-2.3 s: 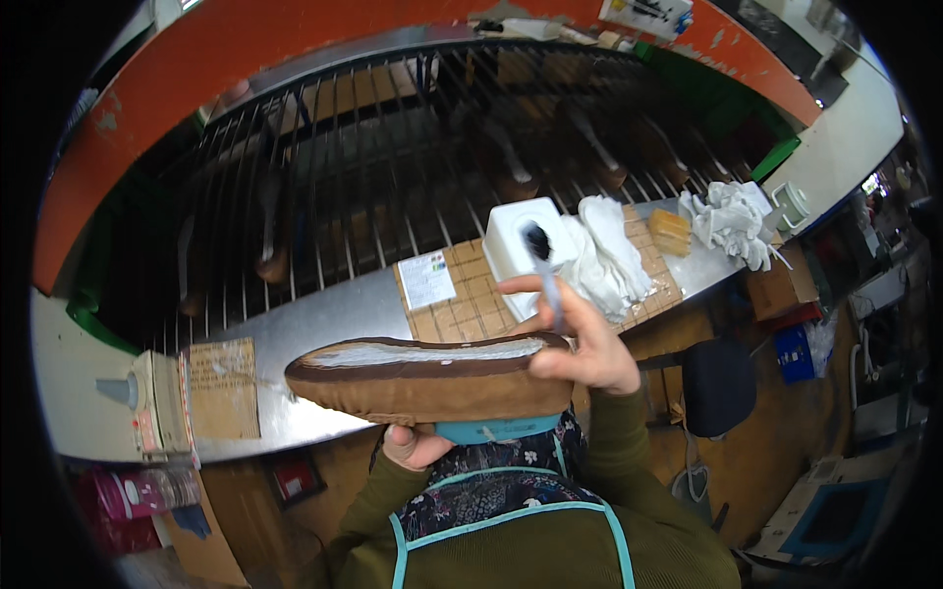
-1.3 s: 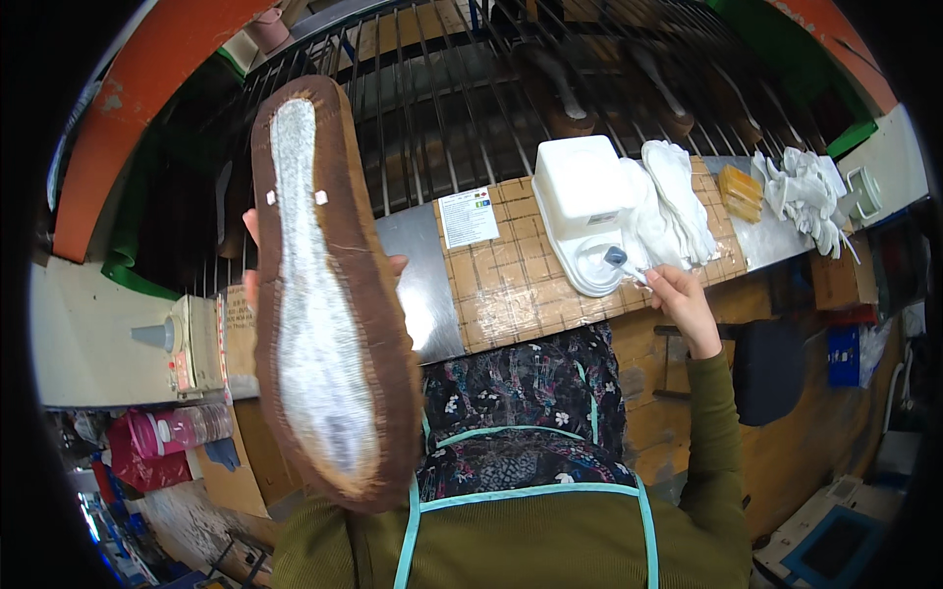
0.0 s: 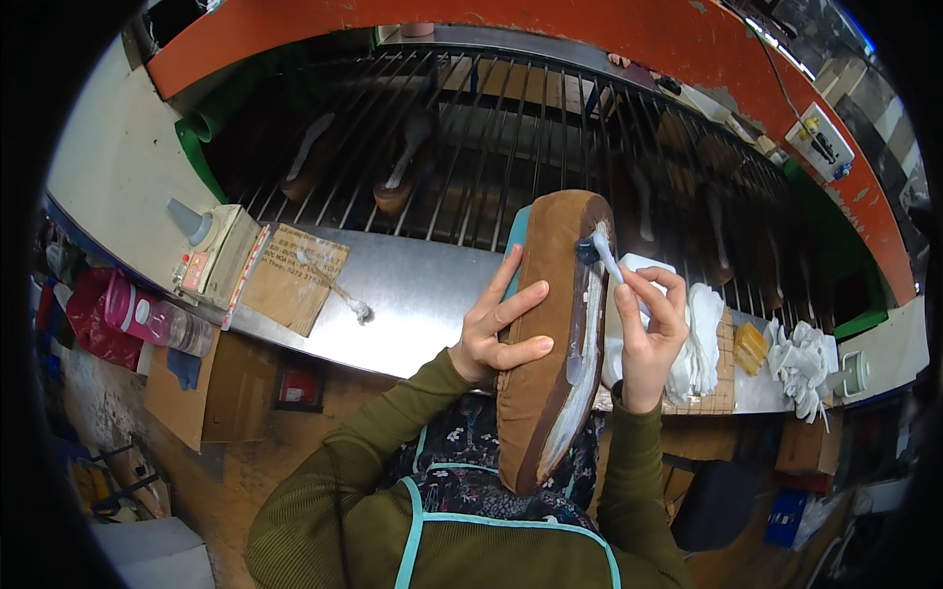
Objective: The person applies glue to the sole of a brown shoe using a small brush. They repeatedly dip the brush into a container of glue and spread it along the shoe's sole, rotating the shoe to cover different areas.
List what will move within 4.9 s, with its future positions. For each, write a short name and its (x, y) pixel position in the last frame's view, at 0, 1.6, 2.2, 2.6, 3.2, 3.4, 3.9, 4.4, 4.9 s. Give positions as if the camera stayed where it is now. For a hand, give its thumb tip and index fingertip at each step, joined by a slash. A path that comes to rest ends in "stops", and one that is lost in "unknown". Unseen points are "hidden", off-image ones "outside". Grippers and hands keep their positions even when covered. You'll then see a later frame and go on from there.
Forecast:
brown suede shoe on a teal last: (554, 336) (536, 321) (538, 321) (538, 322) (533, 317) (531, 315) (537, 303) (563, 296) (588, 304)
small pale blue glue brush: (610, 265) (571, 404) (572, 398) (584, 389) (582, 371) (585, 344) (594, 362) (624, 368) (654, 337)
left hand: (548, 344)/(545, 343) (539, 318)/(536, 303) (543, 319)/(540, 301) (540, 316)/(541, 285) unknown
right hand: (619, 287)/(623, 269) (591, 398)/(592, 380) (591, 395)/(592, 376) (594, 405)/(591, 390) (592, 389)/(596, 376) (596, 362)/(599, 348) (602, 373)/(602, 359) (626, 376)/(625, 359) (652, 340)/(654, 322)

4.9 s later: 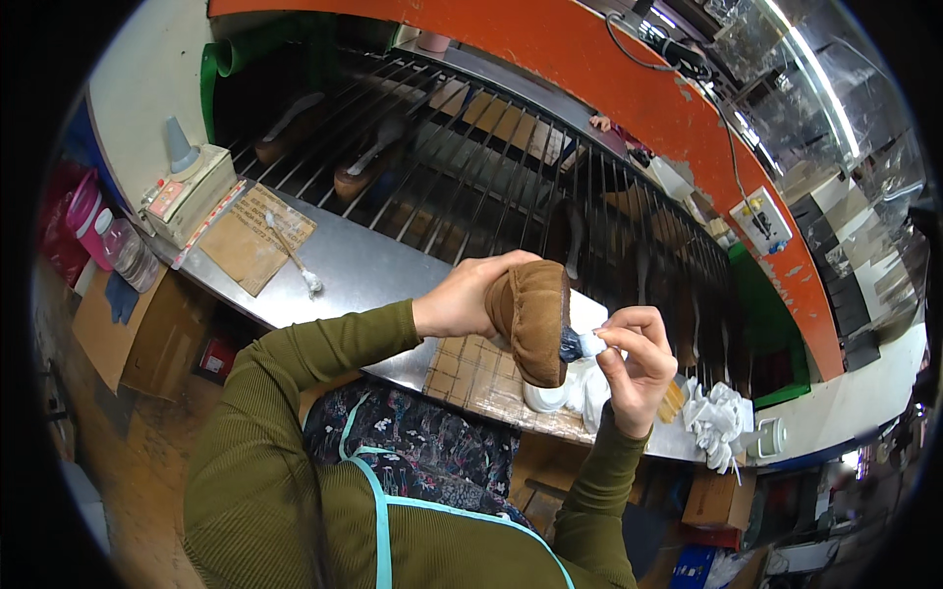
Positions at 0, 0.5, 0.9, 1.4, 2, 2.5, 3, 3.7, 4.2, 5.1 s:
brown suede shoe on a teal last: (533, 317) (525, 336) (496, 368) (434, 321) (438, 314) (506, 333) (498, 343) (502, 347) (493, 356) (464, 349)
small pale blue glue brush: (592, 345) (579, 315) (565, 396) (572, 398) (573, 415) (557, 367) (555, 303) (557, 327) (528, 371) (494, 391)
left hand: (527, 328)/(546, 267) (486, 418)/(536, 356) (463, 446)/(500, 413) (375, 273)/(444, 242) (403, 252)/(469, 289) (491, 333)/(505, 304) (483, 374)/(495, 311) (489, 354)/(505, 309) (493, 326)/(505, 321) (460, 313)/(466, 303)
right hand: (590, 347)/(594, 331) (575, 315)/(584, 300) (566, 390)/(568, 376) (579, 408)/(582, 408) (579, 418)/(571, 423) (564, 382)/(574, 370) (562, 323)/(566, 312) (563, 336)/(571, 323) (538, 379)/(546, 364) (501, 407)/(505, 397)

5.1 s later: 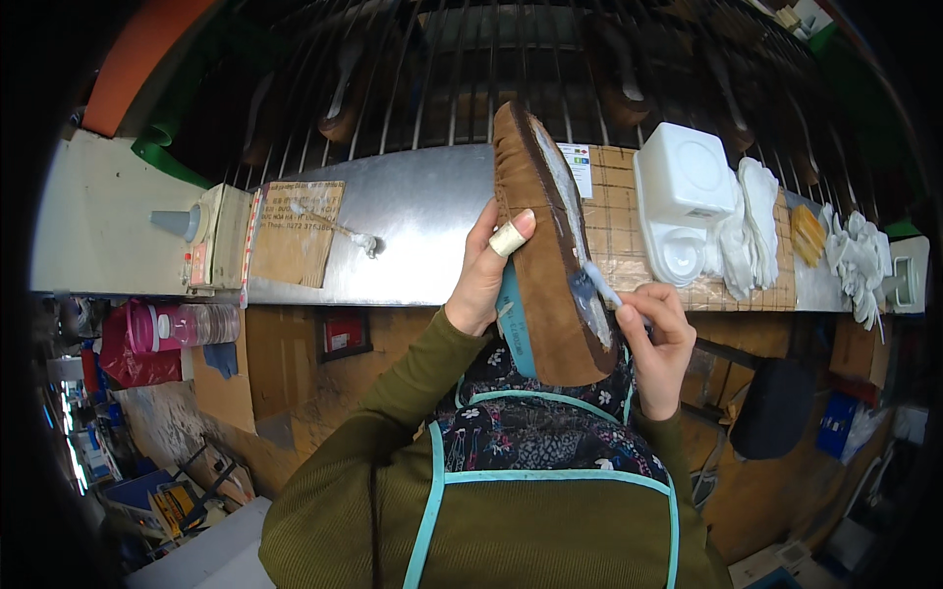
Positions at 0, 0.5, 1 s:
small pale blue glue brush: (606, 290) (615, 214) (620, 271)
left hand: (525, 213)/(536, 189) (542, 227)/(545, 189) (542, 195)/(548, 169)
right hand: (619, 310)/(621, 294) (627, 235)/(630, 222) (630, 284)/(629, 269)

